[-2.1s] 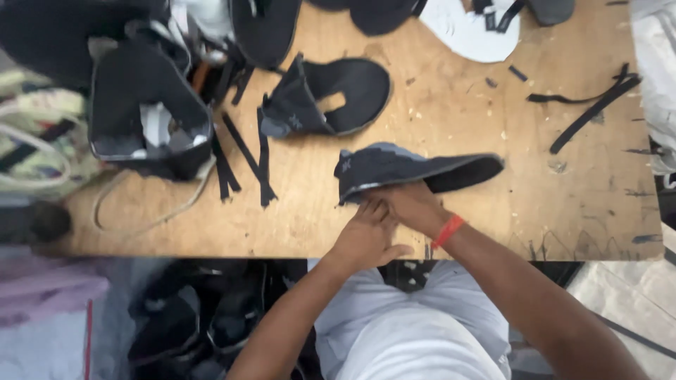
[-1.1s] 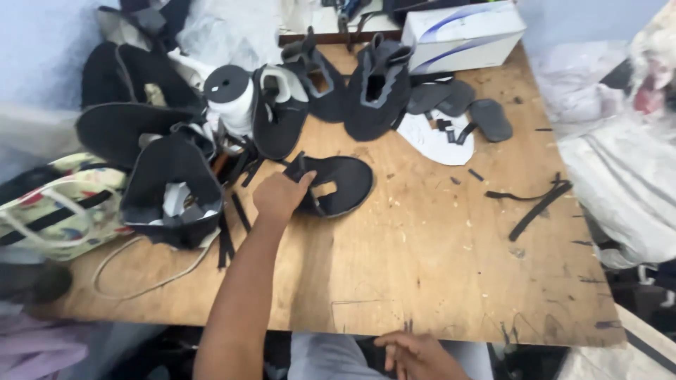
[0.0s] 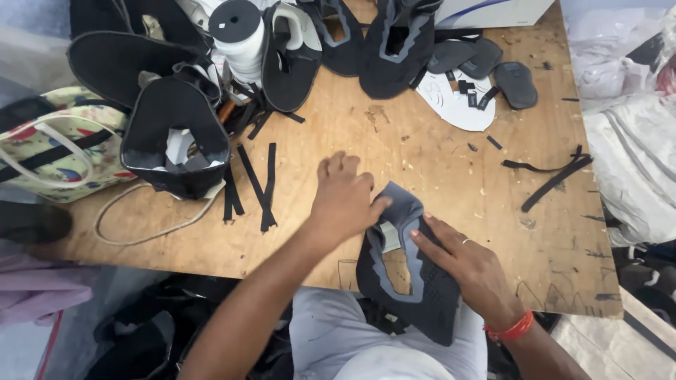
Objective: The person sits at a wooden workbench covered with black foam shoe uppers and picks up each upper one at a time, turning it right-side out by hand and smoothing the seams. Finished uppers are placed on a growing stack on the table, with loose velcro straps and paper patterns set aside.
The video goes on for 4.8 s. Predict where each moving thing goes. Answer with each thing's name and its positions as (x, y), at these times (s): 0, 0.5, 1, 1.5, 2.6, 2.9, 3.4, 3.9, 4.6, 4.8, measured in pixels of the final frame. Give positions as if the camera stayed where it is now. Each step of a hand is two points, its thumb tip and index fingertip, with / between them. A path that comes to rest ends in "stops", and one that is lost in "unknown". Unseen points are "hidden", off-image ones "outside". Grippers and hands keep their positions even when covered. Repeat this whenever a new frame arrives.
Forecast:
black shoe upper with grey trim: (408, 266) (414, 257) (411, 253) (366, 202) (381, 194) (376, 200) (372, 191) (383, 189) (374, 180) (373, 161)
left hand: (386, 194)/(370, 183) (370, 179)/(362, 171) (388, 188)/(373, 178) (390, 288)/(392, 284) (402, 251)/(401, 235) (379, 233)/(385, 212) (368, 214)/(372, 185) (378, 202)/(388, 187) (397, 201)/(397, 180) (389, 198)/(383, 186)
right hand: (462, 264)/(414, 232) (457, 261)/(424, 236) (444, 235)/(410, 215) (413, 200)/(387, 184) (421, 196)/(420, 197) (412, 202)/(419, 205) (397, 202)/(395, 199) (400, 205)/(393, 195) (378, 203)/(372, 178) (367, 180)/(368, 162)

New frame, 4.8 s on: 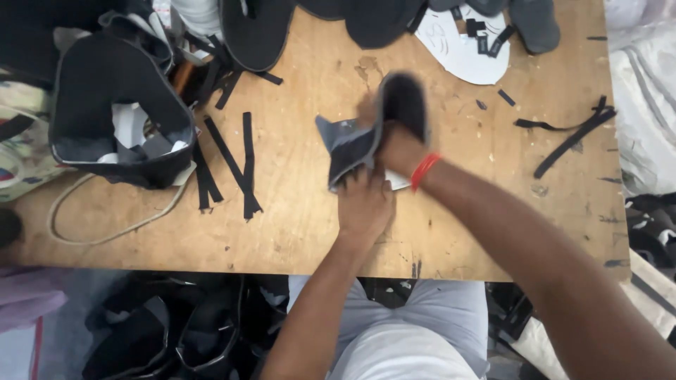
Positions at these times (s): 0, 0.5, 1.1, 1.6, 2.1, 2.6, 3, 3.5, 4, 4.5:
black shoe upper with grey trim: (374, 135) (386, 147) (391, 195) (386, 186) (377, 158) (379, 189) (380, 189) (388, 180) (402, 204) (404, 187)
left hand: (393, 181)/(386, 166) (385, 183)/(377, 162) (406, 191)/(397, 173) (397, 203)/(414, 183) (366, 174)/(371, 165) (372, 238)/(376, 209) (374, 194)/(371, 182) (385, 188)/(388, 183) (396, 214)/(400, 190) (418, 204)/(441, 180)
right hand: (367, 157)/(367, 134) (383, 160)/(382, 149) (388, 197)/(386, 169) (391, 193)/(381, 168) (406, 206)/(396, 189) (397, 211)/(383, 187) (391, 212)/(383, 186) (399, 206)/(392, 184) (410, 215)/(387, 189) (403, 199)/(402, 175)

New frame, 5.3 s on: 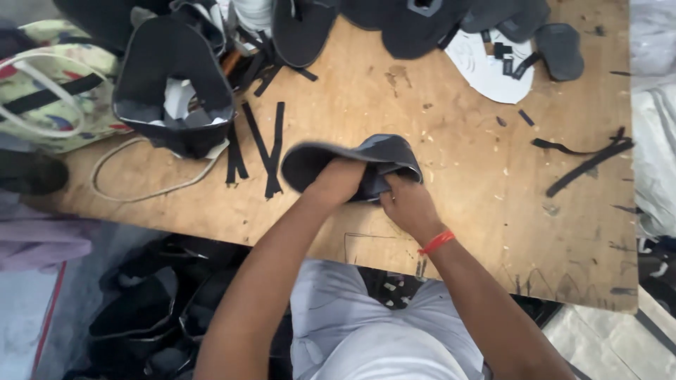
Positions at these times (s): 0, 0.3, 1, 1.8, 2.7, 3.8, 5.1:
black shoe upper with grey trim: (357, 165) (341, 170) (351, 176) (355, 166) (355, 188) (353, 190) (419, 188)
left hand: (359, 174)/(364, 169) (349, 183)/(353, 162) (366, 181)/(374, 158) (367, 169)/(370, 161) (355, 212)/(360, 188) (380, 199)/(360, 160) (380, 195)/(384, 173)
right hand: (383, 198)/(383, 186) (365, 180)/(370, 180) (378, 187)/(371, 176) (385, 185)/(378, 177) (365, 233)/(365, 203) (385, 234)/(387, 230) (411, 190)/(403, 176)

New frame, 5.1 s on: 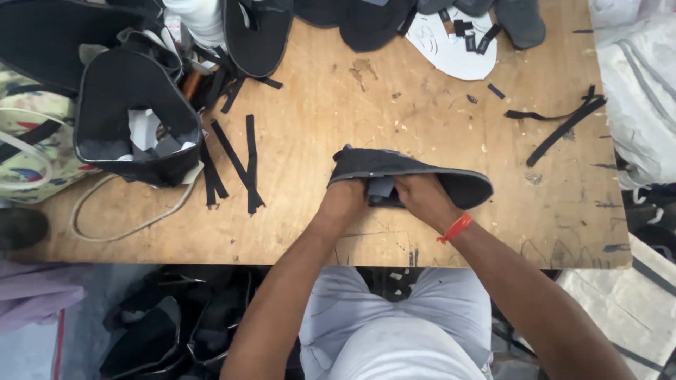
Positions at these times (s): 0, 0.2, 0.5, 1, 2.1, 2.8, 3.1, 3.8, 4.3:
black shoe upper with grey trim: (404, 176) (407, 174) (402, 172) (394, 170) (388, 182) (398, 191) (363, 187) hidden hidden
black shoe upper with grey trim and white lining: hidden hidden (517, 153) (517, 153) (517, 153) (517, 153) (517, 153) (571, 94) (376, 223)
left hand: (367, 188)/(368, 165) (370, 182)/(368, 163) (372, 181)/(367, 174) (368, 194)/(364, 182) (391, 230)/(373, 190) (388, 272)/(379, 256) (373, 198)/(397, 164) (438, 195)/(424, 170) (318, 236)/(329, 184)
right hand: (394, 179)/(385, 167) (387, 186)/(383, 160) (375, 184)/(383, 160) (387, 164)/(383, 155) (401, 223)/(382, 214) (370, 219)/(362, 204) (355, 241)/(346, 227) (545, 209)/(552, 190) (441, 241)/(451, 183)

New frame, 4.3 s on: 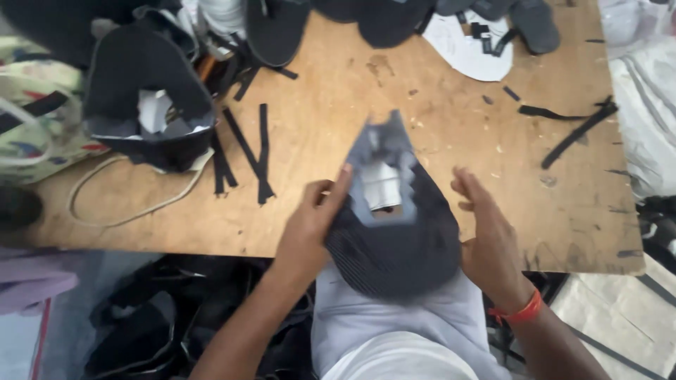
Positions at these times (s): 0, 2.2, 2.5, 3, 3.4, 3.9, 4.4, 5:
black shoe upper with grey trim and white lining: (391, 211) (270, 97) (270, 97) (254, 51) outside (189, 70) stops
black shoe upper with grey trim: (394, 20) (421, 39) (426, 187) (456, 221) (453, 212) (442, 214) (431, 235) (393, 143)
stack of black shoe uppers: (150, 99) (150, 99) (150, 99) (150, 99) (146, 132) (134, 132) stops
left hand: (330, 224)/(345, 169) (441, 69)/(424, 54) (398, 195)/(400, 172) (264, 96)/(257, 80) (60, 16)/(78, 24) (325, 108)/(320, 85) (384, 168)/(375, 148) (471, 266)/(478, 252)

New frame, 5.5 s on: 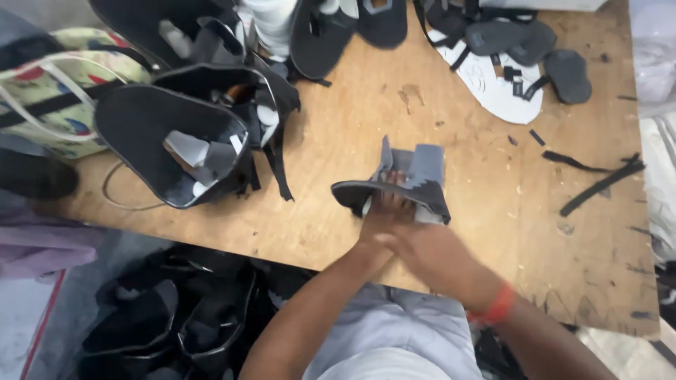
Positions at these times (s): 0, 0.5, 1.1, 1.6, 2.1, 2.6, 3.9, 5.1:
black shoe upper with grey trim: (399, 188) (438, 160) (433, 175) (426, 148) (442, 150) (446, 183) (419, 179) (420, 172)
left hand: (407, 213)/(410, 188) (408, 193)/(414, 180) (410, 213)/(414, 196) (429, 201)/(425, 180) (428, 198)/(424, 179) (443, 194)/(443, 176) (387, 212)/(397, 201) (406, 195)/(412, 180)
right hand: (395, 235)/(399, 235) (437, 193)/(429, 172) (434, 190)/(439, 189) (428, 169)/(429, 170) (419, 182)/(425, 181) (440, 192)/(431, 173) (432, 213)/(426, 186) (433, 206)/(425, 182)

